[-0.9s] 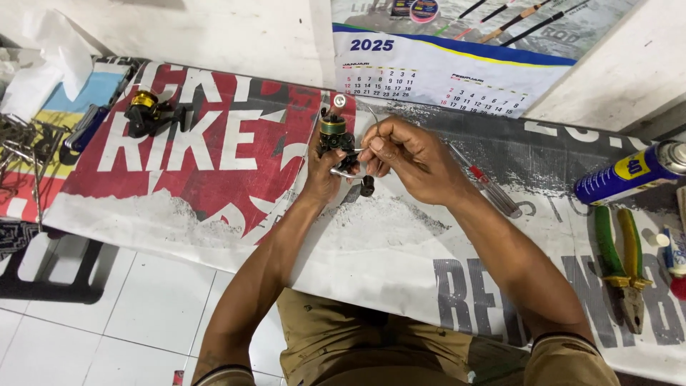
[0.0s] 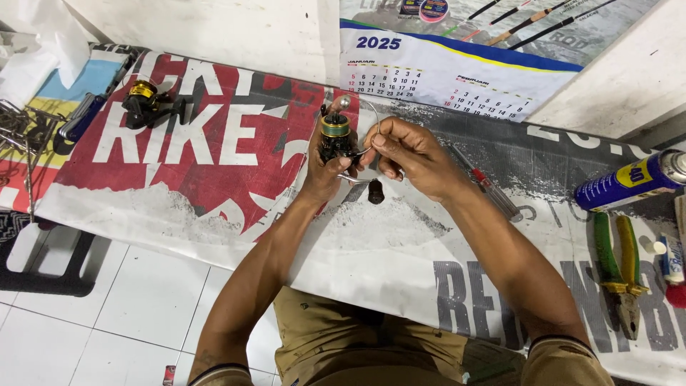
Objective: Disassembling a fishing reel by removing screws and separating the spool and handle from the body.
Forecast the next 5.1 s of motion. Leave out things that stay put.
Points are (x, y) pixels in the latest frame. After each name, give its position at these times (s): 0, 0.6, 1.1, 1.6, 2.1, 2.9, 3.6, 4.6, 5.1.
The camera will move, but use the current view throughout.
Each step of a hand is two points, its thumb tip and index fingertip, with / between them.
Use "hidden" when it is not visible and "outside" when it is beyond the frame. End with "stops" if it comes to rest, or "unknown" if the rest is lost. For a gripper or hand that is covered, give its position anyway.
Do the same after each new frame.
black and gold spinning reel with silver crank: (337, 140) (336, 143) (345, 151) (357, 160) (359, 160) (360, 165) (359, 164) (357, 158) (355, 156)
silver bail wire with line roller: (370, 107) (365, 116) (373, 132) (385, 150) (385, 165) (400, 157) (387, 146) (376, 137) (377, 135)
left hand: (347, 157)/(342, 113) (356, 163)/(332, 98) (369, 177)/(349, 99) (374, 191)/(375, 119) (373, 189)/(381, 119) (360, 194)/(379, 138) (349, 161)/(371, 130) (335, 136)/(367, 126) (341, 140)/(366, 118)
right hand: (376, 138)/(368, 145) (371, 141)/(363, 144) (369, 161)/(364, 114) (381, 149)/(369, 137) (384, 178)/(367, 148) (397, 132)/(385, 133) (389, 127)/(380, 128) stops

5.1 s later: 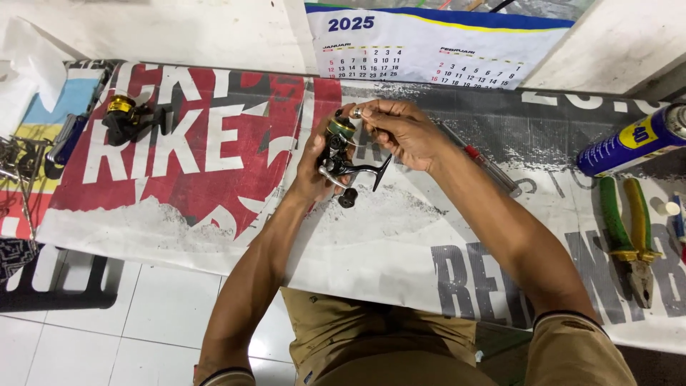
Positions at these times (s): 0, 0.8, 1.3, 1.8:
left hand: (319, 133)/(345, 106) (353, 183)/(342, 95) (351, 190)/(337, 97) (354, 190)/(332, 96)
right hand: (366, 110)/(356, 111) (354, 126)/(343, 120) (351, 132)/(340, 119) (347, 133)/(340, 118)

